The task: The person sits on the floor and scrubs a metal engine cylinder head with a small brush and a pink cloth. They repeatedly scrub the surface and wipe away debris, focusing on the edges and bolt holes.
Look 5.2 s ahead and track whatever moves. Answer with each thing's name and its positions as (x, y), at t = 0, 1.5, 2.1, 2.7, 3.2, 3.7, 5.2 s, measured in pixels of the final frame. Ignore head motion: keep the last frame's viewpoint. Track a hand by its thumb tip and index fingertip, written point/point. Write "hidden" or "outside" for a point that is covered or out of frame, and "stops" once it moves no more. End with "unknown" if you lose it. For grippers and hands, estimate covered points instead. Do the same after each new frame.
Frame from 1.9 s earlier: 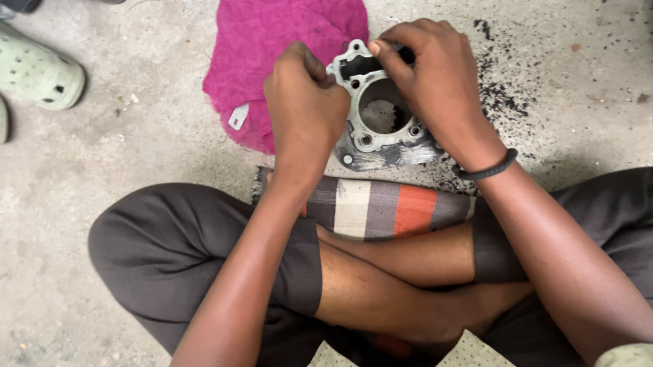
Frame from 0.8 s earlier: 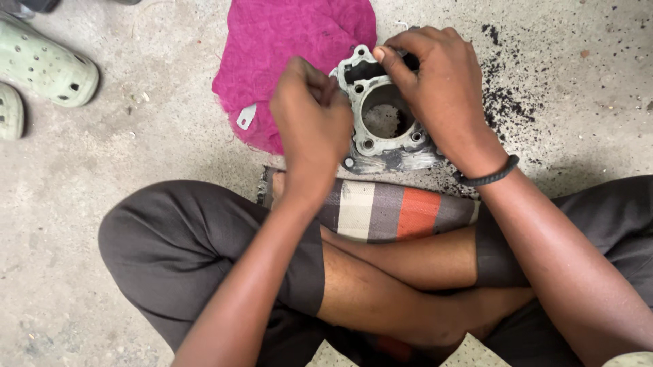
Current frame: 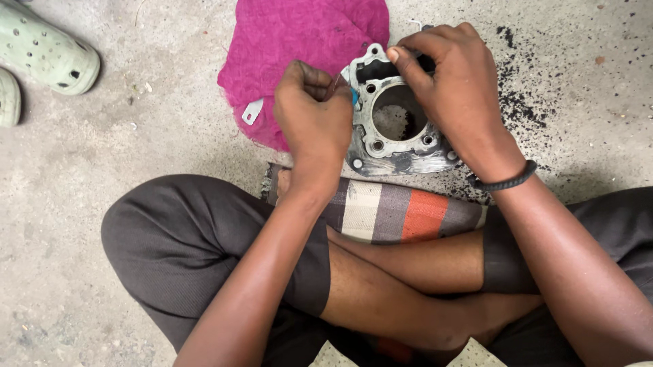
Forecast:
maroon sandpaper piece with blue backing: (342, 90) (336, 74) (341, 130) (340, 120) (340, 104) hidden hidden
left hand: (342, 86)/(332, 86) (339, 65)/(326, 63) (343, 114)/(334, 105) (355, 133)/(338, 93) (333, 121)/(343, 97) (331, 107)/(354, 81) (328, 122)/(353, 102)

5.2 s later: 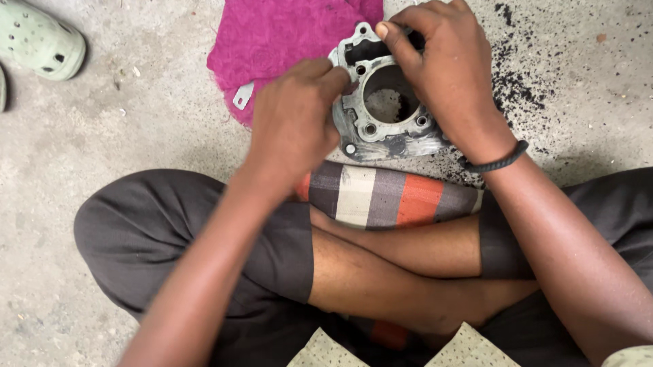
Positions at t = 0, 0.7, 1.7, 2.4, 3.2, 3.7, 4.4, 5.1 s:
metal engine cylinder block: (389, 96) (389, 99) (392, 93) (391, 86) (396, 81) (399, 87) (391, 86) (393, 80)
maroon sandpaper piece with blue backing: hidden hidden (327, 85) (328, 122) (335, 107) (325, 131) (326, 125) (322, 122)
left hand: (315, 108)/(340, 87) (323, 104)/(339, 91) (331, 89)/(318, 91) (321, 134)/(320, 128) (330, 113)/(326, 106) (323, 129)/(319, 123) stops
right hand: (388, 32)/(398, 33) (385, 36)/(394, 36) (387, 33)/(397, 27) (390, 24)/(402, 24) (380, 39)/(410, 20) (381, 45)/(403, 22) (375, 46)/(403, 23) (384, 26)/(400, 19)

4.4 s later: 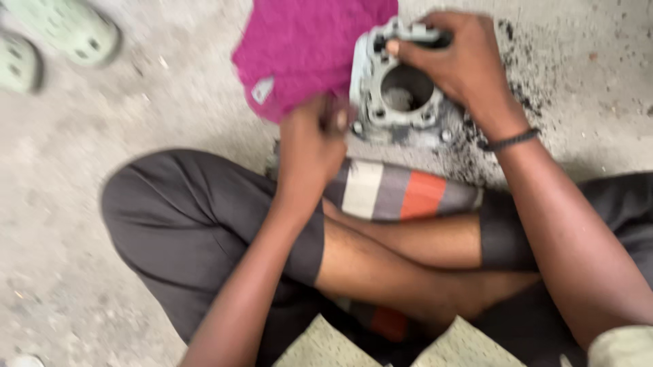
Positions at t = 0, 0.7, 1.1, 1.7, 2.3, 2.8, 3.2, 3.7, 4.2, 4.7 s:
metal engine cylinder block: (404, 87) (407, 81) (404, 82) (400, 80) (401, 83) (397, 83) (396, 84) (393, 84) (393, 78) (399, 81)
maroon sandpaper piece with blue backing: (343, 115) (340, 112) (337, 113) (333, 78) (336, 107) (337, 99) (338, 96) (340, 92) (341, 90) hidden
left hand: (339, 116)/(332, 115) (341, 115)/(332, 114) (338, 114)/(338, 108) (333, 79)/(328, 81) (335, 113)/(326, 112) (337, 104)/(332, 96) (332, 110)/(343, 90) (323, 103)/(337, 91) (325, 101)/(340, 88) (326, 114)/(350, 101)
right hand: (394, 48)/(420, 31) (405, 31)/(418, 27) (401, 33)/(419, 21) (403, 29)/(410, 22) (400, 34)/(408, 26) (400, 34)/(406, 29) (398, 35)/(404, 29) (395, 36)/(403, 28) (394, 30)/(402, 28) (390, 37)/(398, 34)

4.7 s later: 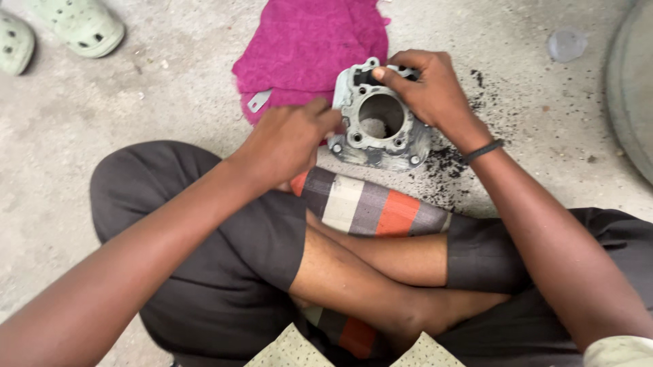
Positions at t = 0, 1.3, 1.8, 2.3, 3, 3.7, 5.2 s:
metal engine cylinder block: (381, 115) (408, 122) (424, 116) (438, 111) (411, 116) stops
left hand: (314, 135)/(337, 126) (349, 137)/(360, 127) (333, 130)/(352, 111) (384, 118)/(401, 98) (359, 114)/(370, 107) (353, 123)/(365, 116) (357, 130)/(371, 115)
right hand: (376, 77)/(382, 76) (404, 78)/(417, 78) unknown

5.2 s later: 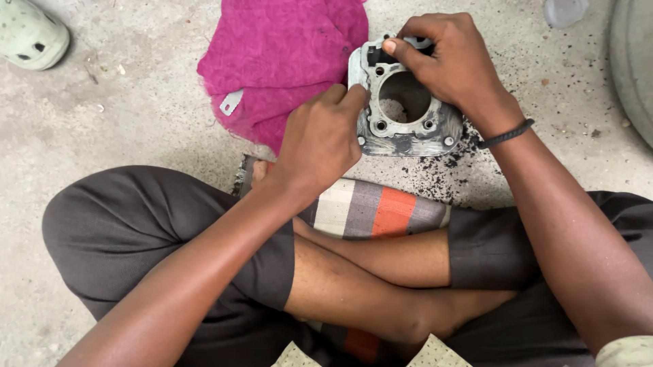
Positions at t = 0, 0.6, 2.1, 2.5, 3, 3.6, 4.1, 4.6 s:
metal engine cylinder block: (404, 99) (401, 96) (400, 96) (401, 97) (401, 95) (394, 101) (400, 99) (390, 106)
maroon sandpaper piece with blue backing: hidden (353, 97) (355, 95) (351, 98) (355, 97) (347, 106) (315, 81) (321, 91)
left hand: (341, 124)/(355, 105) (336, 103)/(343, 99) (353, 98)/(356, 97) (342, 101)/(343, 96) (350, 106)/(358, 99) (348, 115)/(349, 111) (318, 81)/(322, 81) (331, 79)/(342, 76)
right hand: (386, 46)/(400, 42) (383, 46)/(397, 41) (385, 43)/(401, 44) (386, 45)/(399, 43) (384, 41)/(401, 41) (372, 48)/(389, 45) (379, 50)/(399, 41) (344, 85)/(344, 63)

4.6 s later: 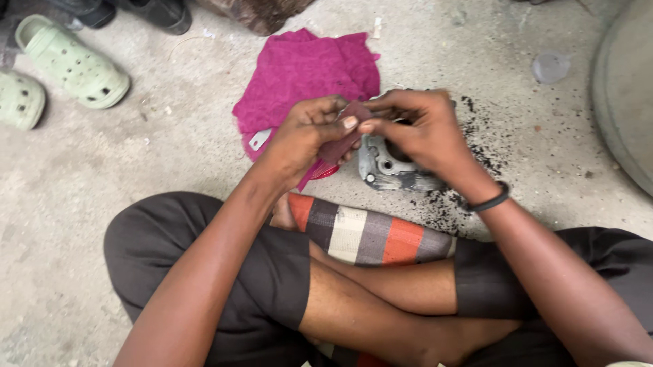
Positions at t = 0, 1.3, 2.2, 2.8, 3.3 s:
maroon sandpaper piece with blue backing: (345, 131) (361, 154) (368, 177) hidden hidden
left hand: (354, 121)/(363, 119) (363, 160)/(366, 154) (360, 179)/(372, 172) (344, 178)/(361, 168) (343, 183)/(363, 161)
right hand: (365, 126)/(365, 109) (390, 102)/(401, 96) stops

